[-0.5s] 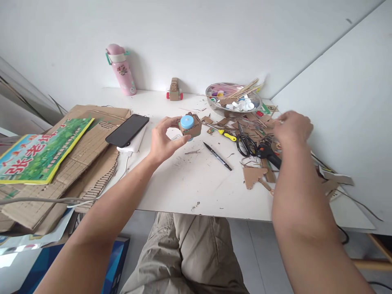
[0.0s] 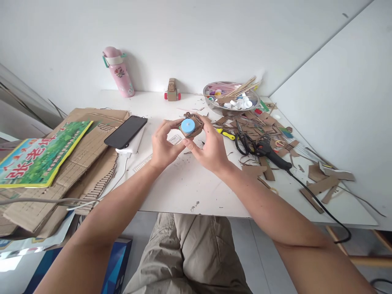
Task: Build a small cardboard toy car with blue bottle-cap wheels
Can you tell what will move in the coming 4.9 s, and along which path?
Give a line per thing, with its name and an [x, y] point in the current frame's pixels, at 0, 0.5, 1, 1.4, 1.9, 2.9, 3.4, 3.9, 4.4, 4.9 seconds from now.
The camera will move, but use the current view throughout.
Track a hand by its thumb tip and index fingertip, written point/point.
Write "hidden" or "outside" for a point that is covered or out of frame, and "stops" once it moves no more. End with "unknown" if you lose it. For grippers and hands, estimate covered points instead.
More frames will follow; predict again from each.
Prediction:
cardboard toy car with blue wheels: [191, 127] [191, 128] [190, 128] [189, 130] [181, 125] [192, 126] [192, 129] [196, 137] [195, 128] [192, 130]
left hand: [196, 138]/[183, 121] [191, 135]/[183, 124] [190, 136]/[181, 124] [197, 136]/[182, 131] [175, 120]/[182, 127] [190, 130]/[186, 136] [194, 140]/[186, 127] [191, 147]/[192, 128] [200, 142]/[192, 129] [196, 140]/[192, 133]
right hand: [178, 141]/[184, 113] [179, 137]/[185, 115] [177, 136]/[182, 114] [175, 145]/[180, 112] [193, 138]/[180, 112] [184, 135]/[177, 123] [189, 135]/[186, 117] [191, 147]/[189, 133] [191, 135]/[199, 125] [190, 135]/[187, 120]

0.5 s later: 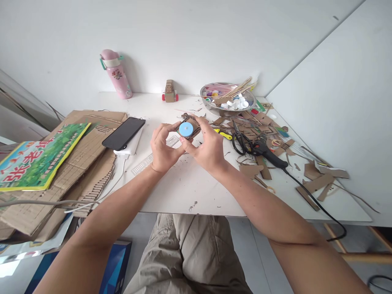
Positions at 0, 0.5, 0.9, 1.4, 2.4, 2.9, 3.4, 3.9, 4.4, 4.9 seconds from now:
cardboard toy car with blue wheels: [189, 129] [187, 129] [186, 131] [179, 126] [189, 126] [189, 130] [193, 137] [193, 129] [190, 131] [189, 130]
left hand: [188, 135]/[180, 125] [188, 136]/[178, 125] [194, 136]/[180, 132] [172, 121]/[179, 128] [188, 130]/[184, 137] [192, 140]/[183, 128] [189, 148]/[190, 128] [197, 142]/[189, 129] [194, 140]/[189, 134] [191, 138]/[190, 132]
right hand: [177, 137]/[182, 115] [175, 137]/[179, 115] [173, 146]/[177, 113] [190, 138]/[178, 113] [182, 136]/[175, 123] [186, 135]/[183, 118] [189, 147]/[187, 134] [188, 135]/[196, 125] [187, 136]/[185, 121] [185, 137]/[181, 128]

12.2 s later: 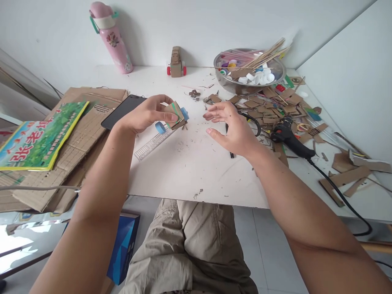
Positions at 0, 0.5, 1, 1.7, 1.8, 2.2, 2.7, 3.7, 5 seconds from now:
cardboard toy car with blue wheels: [173, 117] [191, 132] [196, 122] [194, 118] stops
black hot glue gun: [290, 139] [290, 139] [290, 139] [290, 139] [290, 139] [290, 139] [290, 139] [290, 139] [345, 74]
left hand: [179, 122]/[175, 109] [197, 140]/[192, 126] [196, 125]/[194, 117] [192, 125]/[197, 113] [192, 125]/[197, 113] [192, 126]/[195, 111] [188, 124]/[194, 108] [194, 126]/[193, 111] [194, 126]/[193, 111]
right hand: [202, 132]/[198, 112] [191, 142]/[186, 126] [191, 128]/[188, 120] [194, 122]/[188, 112] [194, 122]/[189, 113] [194, 122]/[189, 111] [192, 123]/[188, 106] [194, 108]/[192, 111] [300, 94]/[293, 99]

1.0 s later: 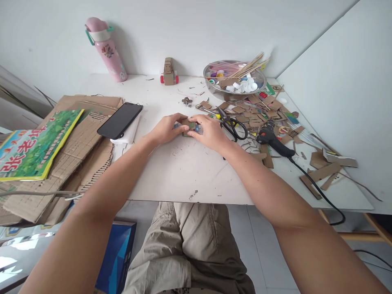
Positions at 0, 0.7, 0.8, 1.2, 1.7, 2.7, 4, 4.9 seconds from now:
black hot glue gun: [273, 140] [273, 140] [273, 140] [273, 140] [273, 140] [273, 140] [310, 87] [205, 114]
left hand: [190, 129]/[188, 123] [186, 130]/[191, 119] [186, 130]/[190, 118] [186, 130]/[189, 116] stops
right hand: [185, 133]/[182, 125] [188, 127]/[182, 117] [188, 127]/[183, 118] [188, 127]/[183, 117] [186, 128]/[182, 112] [188, 114]/[185, 117] [278, 101]/[274, 106] [193, 118]/[205, 132]

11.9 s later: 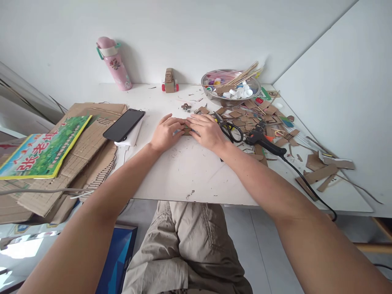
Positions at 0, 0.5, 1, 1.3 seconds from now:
right hand: [188, 130]/[176, 126] [193, 130]/[184, 119] [190, 136]/[182, 128] [189, 137]/[182, 129]

